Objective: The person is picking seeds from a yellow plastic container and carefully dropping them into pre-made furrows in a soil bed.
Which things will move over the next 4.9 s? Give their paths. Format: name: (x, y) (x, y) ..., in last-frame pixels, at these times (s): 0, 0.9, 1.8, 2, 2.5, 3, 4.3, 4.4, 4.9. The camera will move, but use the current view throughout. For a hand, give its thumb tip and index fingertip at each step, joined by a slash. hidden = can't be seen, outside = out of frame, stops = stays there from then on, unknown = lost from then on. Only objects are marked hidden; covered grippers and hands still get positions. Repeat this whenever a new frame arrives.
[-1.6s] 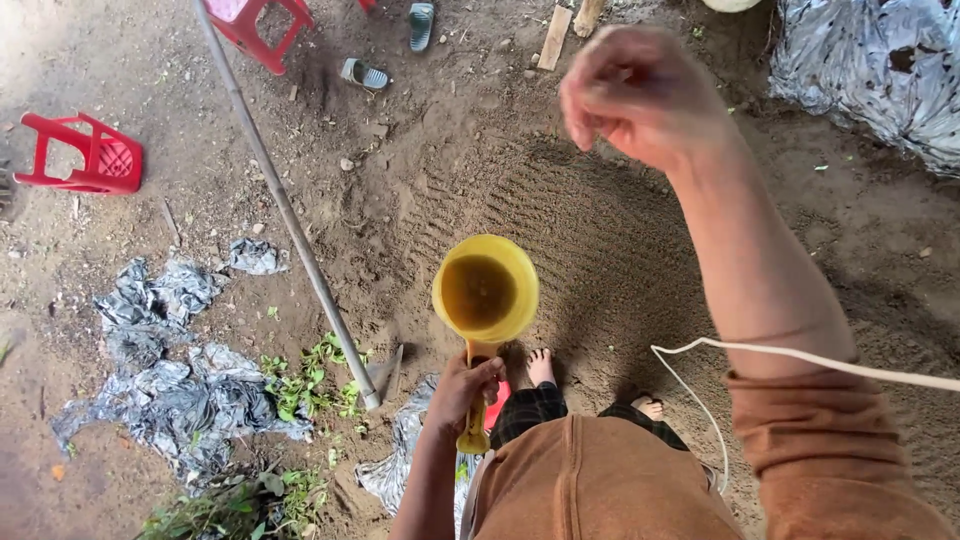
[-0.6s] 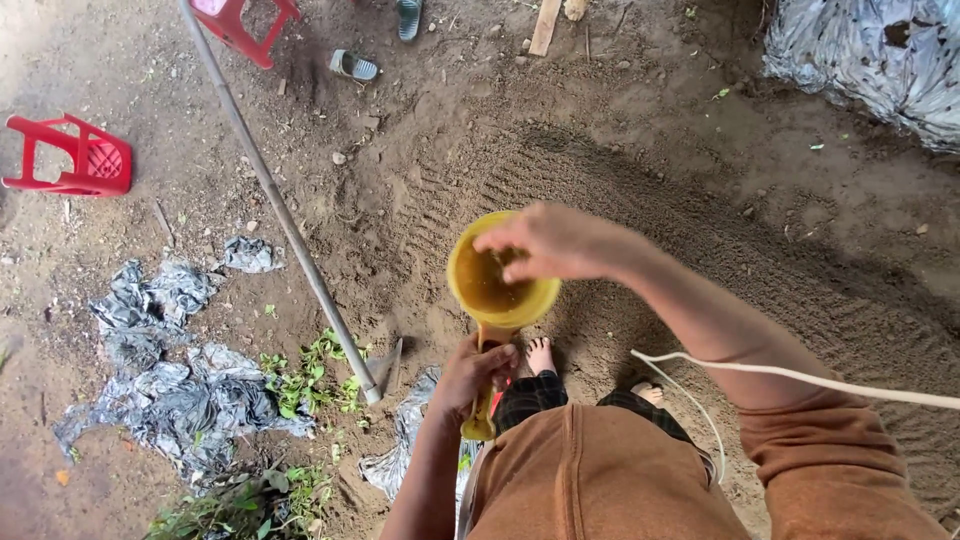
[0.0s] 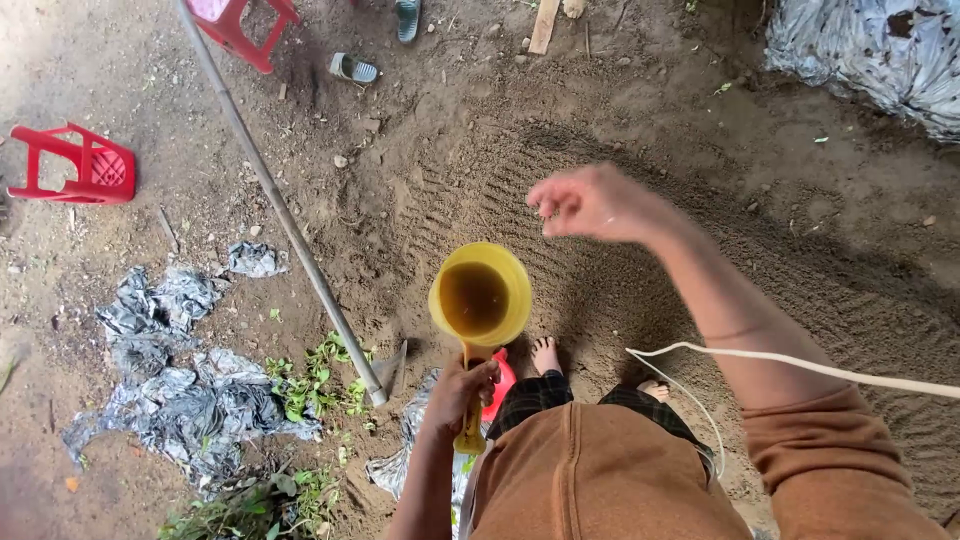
yellow plastic scoop with handle: (480, 303) (506, 287) (580, 285) (579, 299) (595, 343) (649, 345) (679, 359) (671, 357) (689, 367)
left hand: (496, 361)/(491, 360) (515, 353)/(512, 354) (592, 352)/(585, 350) (591, 371)/(582, 367) (620, 407)/(611, 405) (680, 414)/(674, 408) (702, 430)/(688, 423) (695, 427)/(680, 420) (711, 434)/(698, 435)
right hand: (557, 238)/(544, 224) (597, 149)/(594, 138) (595, 275)/(586, 263) (790, 217)/(797, 204) (631, 335)/(611, 323) (683, 352)/(643, 323) (764, 345)/(753, 343) (902, 335)/(918, 331) (956, 287)/(959, 267)

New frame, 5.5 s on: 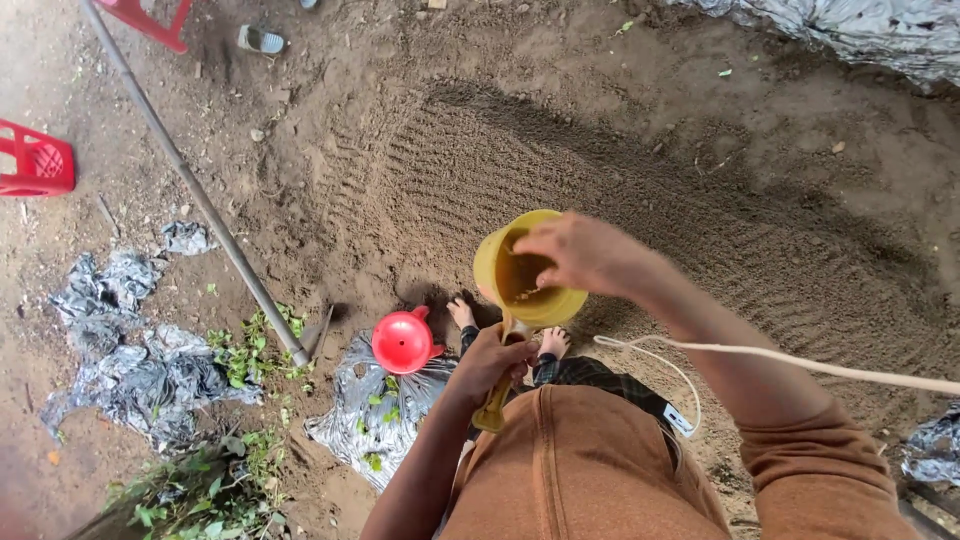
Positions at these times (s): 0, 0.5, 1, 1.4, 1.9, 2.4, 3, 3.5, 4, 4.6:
yellow plastic scoop with handle: (528, 282) (514, 292) (543, 292) (503, 279) (478, 298) (522, 312) (544, 311) (643, 345) (679, 343) (761, 317)
left hand: (539, 346)/(529, 345) (526, 355)/(518, 352) (541, 360)/(531, 361) (498, 349)/(491, 348) (472, 365)/(465, 363) (512, 382)/(507, 376) (540, 380)/(530, 379) (626, 417)/(613, 410) (667, 412)/(655, 409) (774, 399)/(760, 379)
right hand: (538, 281)/(525, 257) (669, 188)/(669, 189) (545, 303)/(544, 302) (537, 291)/(528, 263) (521, 286)/(510, 253) (518, 316)/(515, 289) (694, 329)/(680, 302) (623, 352)/(629, 343) (868, 353)/(885, 331) (702, 428)/(697, 415)

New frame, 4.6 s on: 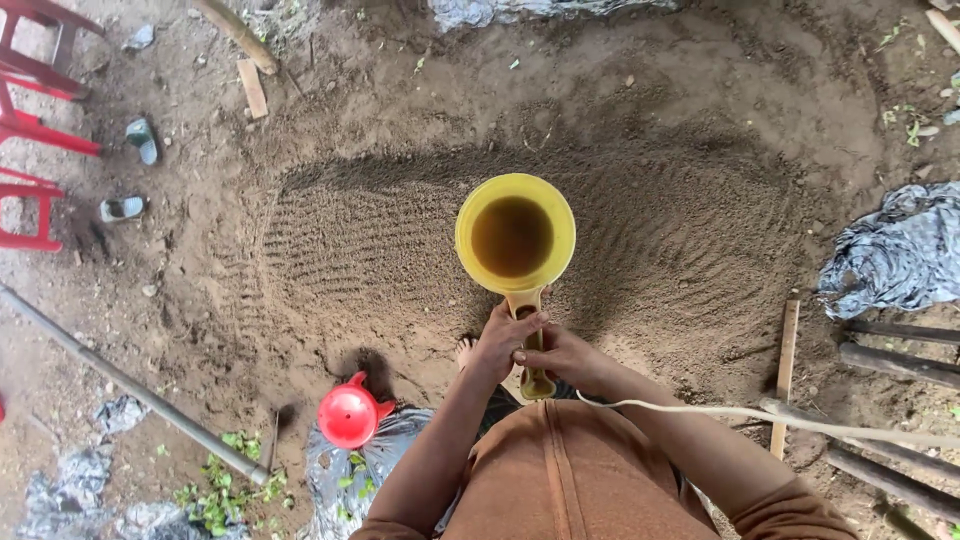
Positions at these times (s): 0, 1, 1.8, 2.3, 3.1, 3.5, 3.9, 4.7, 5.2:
yellow plastic scoop with handle: (516, 246) (454, 272) (462, 268) (427, 277) (425, 285) (418, 278) (409, 276) (435, 270) (448, 275)
left hand: (551, 306)/(545, 295) (478, 272)/(481, 275) (112, 203)/(81, 180) (444, 275)/(448, 267) (169, 239)/(154, 214) (295, 266)/(292, 234) (434, 281)/(444, 282) (170, 219)/(167, 215) (419, 279)/(426, 256)
right hand: (514, 358)/(513, 350) (473, 377)/(478, 372) (459, 379)/(459, 371) (435, 385)/(439, 376) (431, 393)/(430, 384) (427, 390)/(428, 380) (425, 384)/(426, 378) (435, 382)/(436, 372) (442, 389)/(445, 378)

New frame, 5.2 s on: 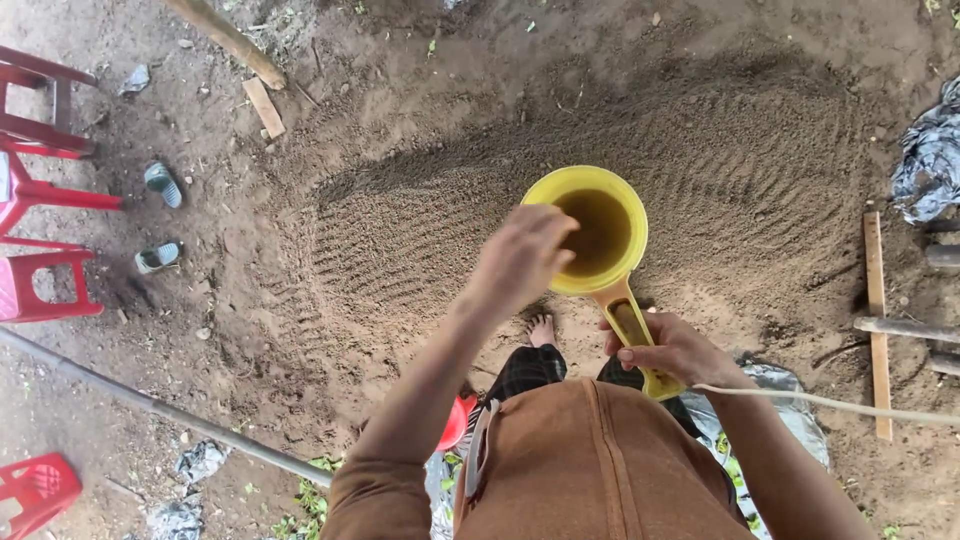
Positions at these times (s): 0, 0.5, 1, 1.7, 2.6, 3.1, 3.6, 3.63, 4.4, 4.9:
yellow plastic scoop with handle: (590, 241) (571, 257) (600, 242) (592, 261) (619, 254) (617, 262) (634, 254) (635, 254) (652, 256) (666, 266)
left hand: (562, 251)/(565, 225) (572, 278)/(587, 241) (379, 213)/(370, 191) (590, 279)/(594, 281) (395, 208)/(392, 194) (605, 289)/(605, 284) (577, 217)/(592, 210) (551, 193)/(562, 185) (627, 244)/(631, 225) (682, 259)/(715, 240)
right hand: (615, 361)/(610, 350) (610, 368)/(608, 361) (626, 359)/(618, 349) (626, 375)/(626, 372) (645, 375)/(636, 366) (640, 379)/(636, 372) (648, 373)/(644, 369) (650, 372)/(645, 367) (656, 374)/(650, 369) (657, 383)/(654, 378)

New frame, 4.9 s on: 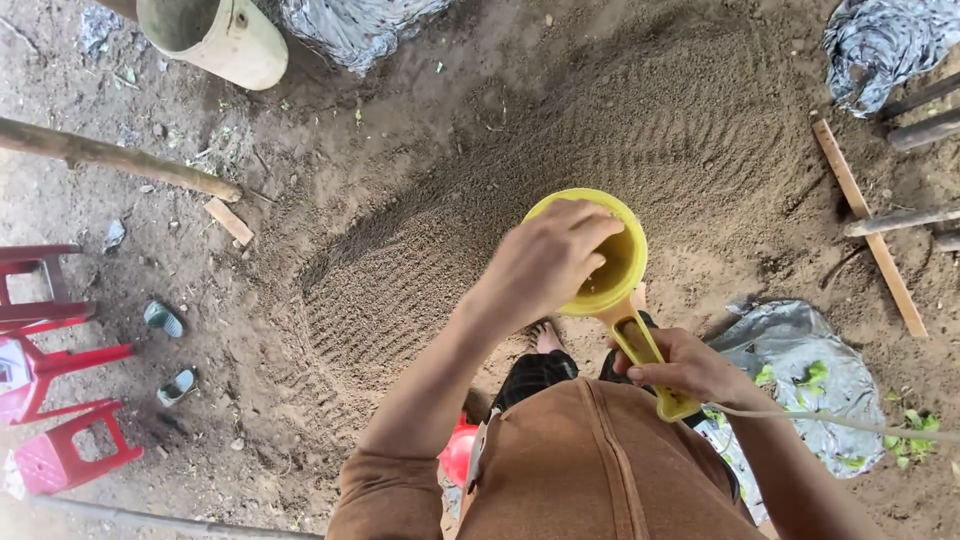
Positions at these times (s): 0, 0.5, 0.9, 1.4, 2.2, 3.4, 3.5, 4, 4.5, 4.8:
yellow plastic scoop with handle: (593, 262) (610, 246) (600, 249) (622, 249) (605, 219) (530, 242) (510, 252) (494, 304) (530, 260) (499, 286)
left hand: (591, 257)/(613, 231) (402, 163)/(403, 146) (600, 252)/(598, 248) (602, 215)/(611, 213) (630, 318)/(636, 296) (581, 296)/(575, 296) (567, 306)/(562, 307) (548, 341)/(550, 346) (579, 309)/(574, 311) (554, 332)/(552, 331)
right hand: (619, 377)/(617, 371) (637, 363)/(628, 359) (630, 365)/(628, 365) (638, 367)/(635, 363) (616, 342)/(611, 343) (538, 222)/(530, 219) (540, 174)/(532, 176) (542, 124)/(529, 109) (539, 270)/(527, 266) (547, 199)/(537, 192)

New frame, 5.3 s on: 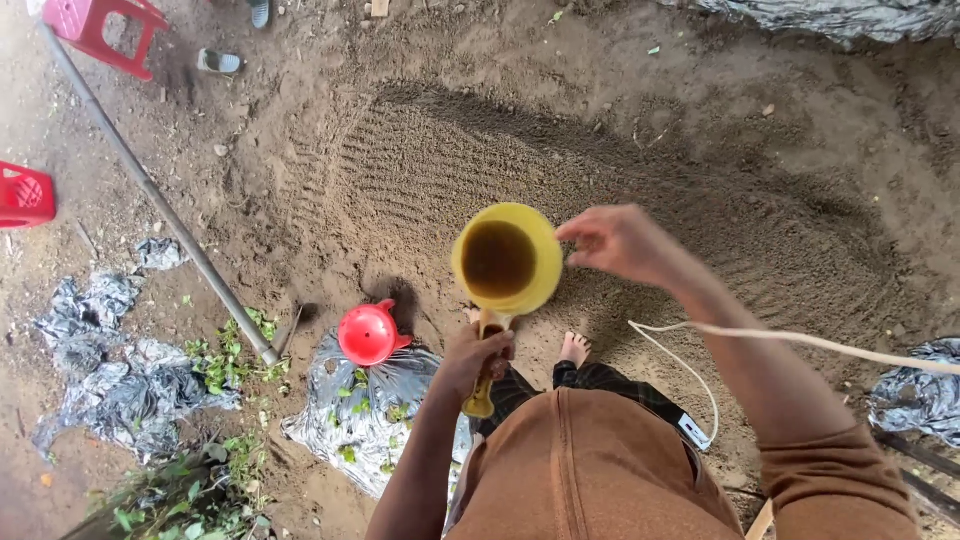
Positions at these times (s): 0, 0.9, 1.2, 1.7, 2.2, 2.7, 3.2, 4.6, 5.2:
yellow plastic scoop with handle: (506, 270) (549, 275) (561, 282) (574, 292) (462, 315) (494, 332) (549, 327) (735, 360) (732, 363)
left hand: (513, 336)/(508, 338) (547, 342)/(540, 340) (560, 349)/(554, 348) (579, 358)/(570, 360) (485, 373)/(480, 376) (505, 396)/(502, 396) (555, 397)/(549, 396) (724, 430)/(708, 434) (722, 437)/(712, 428)
right hand: (573, 256)/(558, 237) (750, 204)/(739, 186) (777, 195)/(774, 161) (576, 304)/(559, 289) (522, 248)/(518, 244) (498, 327)/(490, 314) (642, 316)/(623, 303) outside (747, 372)/(740, 364)

